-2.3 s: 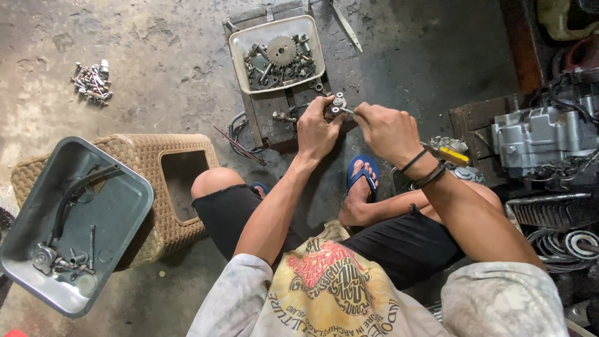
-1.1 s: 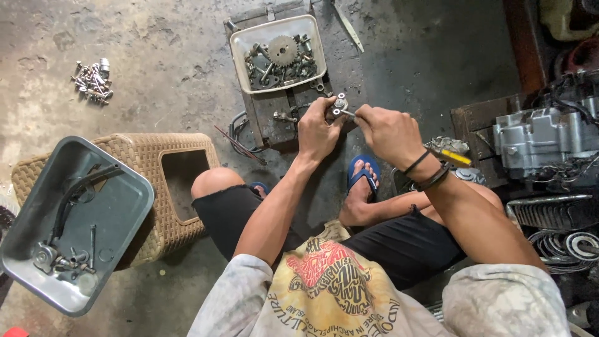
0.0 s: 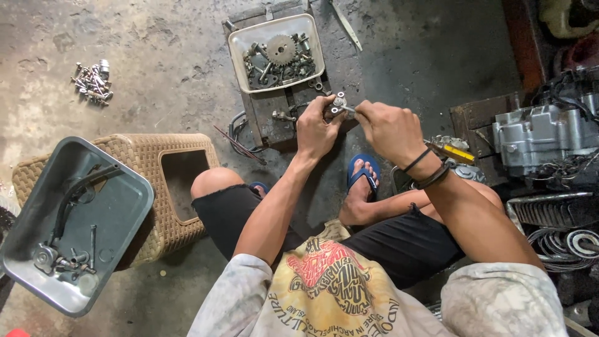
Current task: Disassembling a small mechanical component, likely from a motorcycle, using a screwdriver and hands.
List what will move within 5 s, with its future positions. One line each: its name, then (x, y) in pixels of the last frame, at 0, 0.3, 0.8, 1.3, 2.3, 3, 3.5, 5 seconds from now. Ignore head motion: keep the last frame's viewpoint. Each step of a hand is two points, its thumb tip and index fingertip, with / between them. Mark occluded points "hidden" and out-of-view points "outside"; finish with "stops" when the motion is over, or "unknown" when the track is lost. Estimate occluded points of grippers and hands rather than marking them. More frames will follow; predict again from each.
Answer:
right hand: (359, 114)/(363, 116) (356, 116)/(361, 118) (356, 113)/(363, 116) (367, 103)/(370, 106) (369, 113)/(367, 109) (369, 111)/(364, 112) (369, 112)/(363, 108) (371, 114)/(369, 112)

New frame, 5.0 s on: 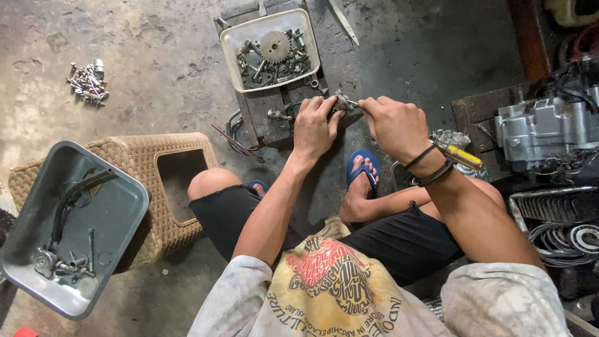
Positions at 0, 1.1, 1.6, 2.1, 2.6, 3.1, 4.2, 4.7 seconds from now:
yellow-handled screwdriver: (453, 152) (450, 136) (451, 135) (456, 135) (451, 141) stops

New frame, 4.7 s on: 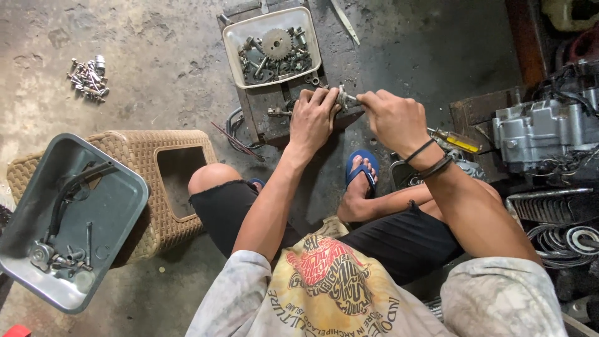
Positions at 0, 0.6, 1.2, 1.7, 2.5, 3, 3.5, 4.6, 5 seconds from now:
yellow-handled screwdriver: (451, 139) (447, 148) (444, 150) (444, 152) (448, 151) (444, 153) (448, 161) stops

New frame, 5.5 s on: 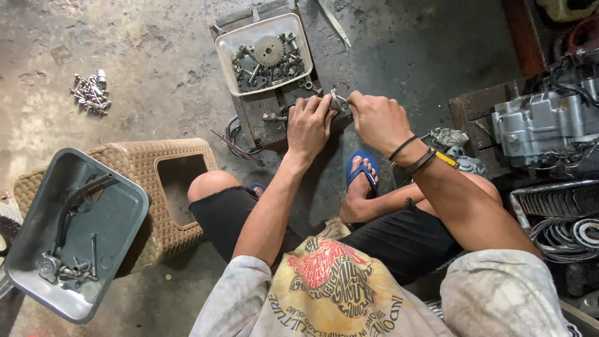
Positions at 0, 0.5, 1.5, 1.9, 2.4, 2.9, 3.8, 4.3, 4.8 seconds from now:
yellow-handled screwdriver: (444, 157) (441, 153) (445, 138) (442, 141) (443, 144) (444, 142) stops
right hand: (356, 107)/(356, 107) (356, 103)/(357, 105) (361, 104)/(358, 102) stops

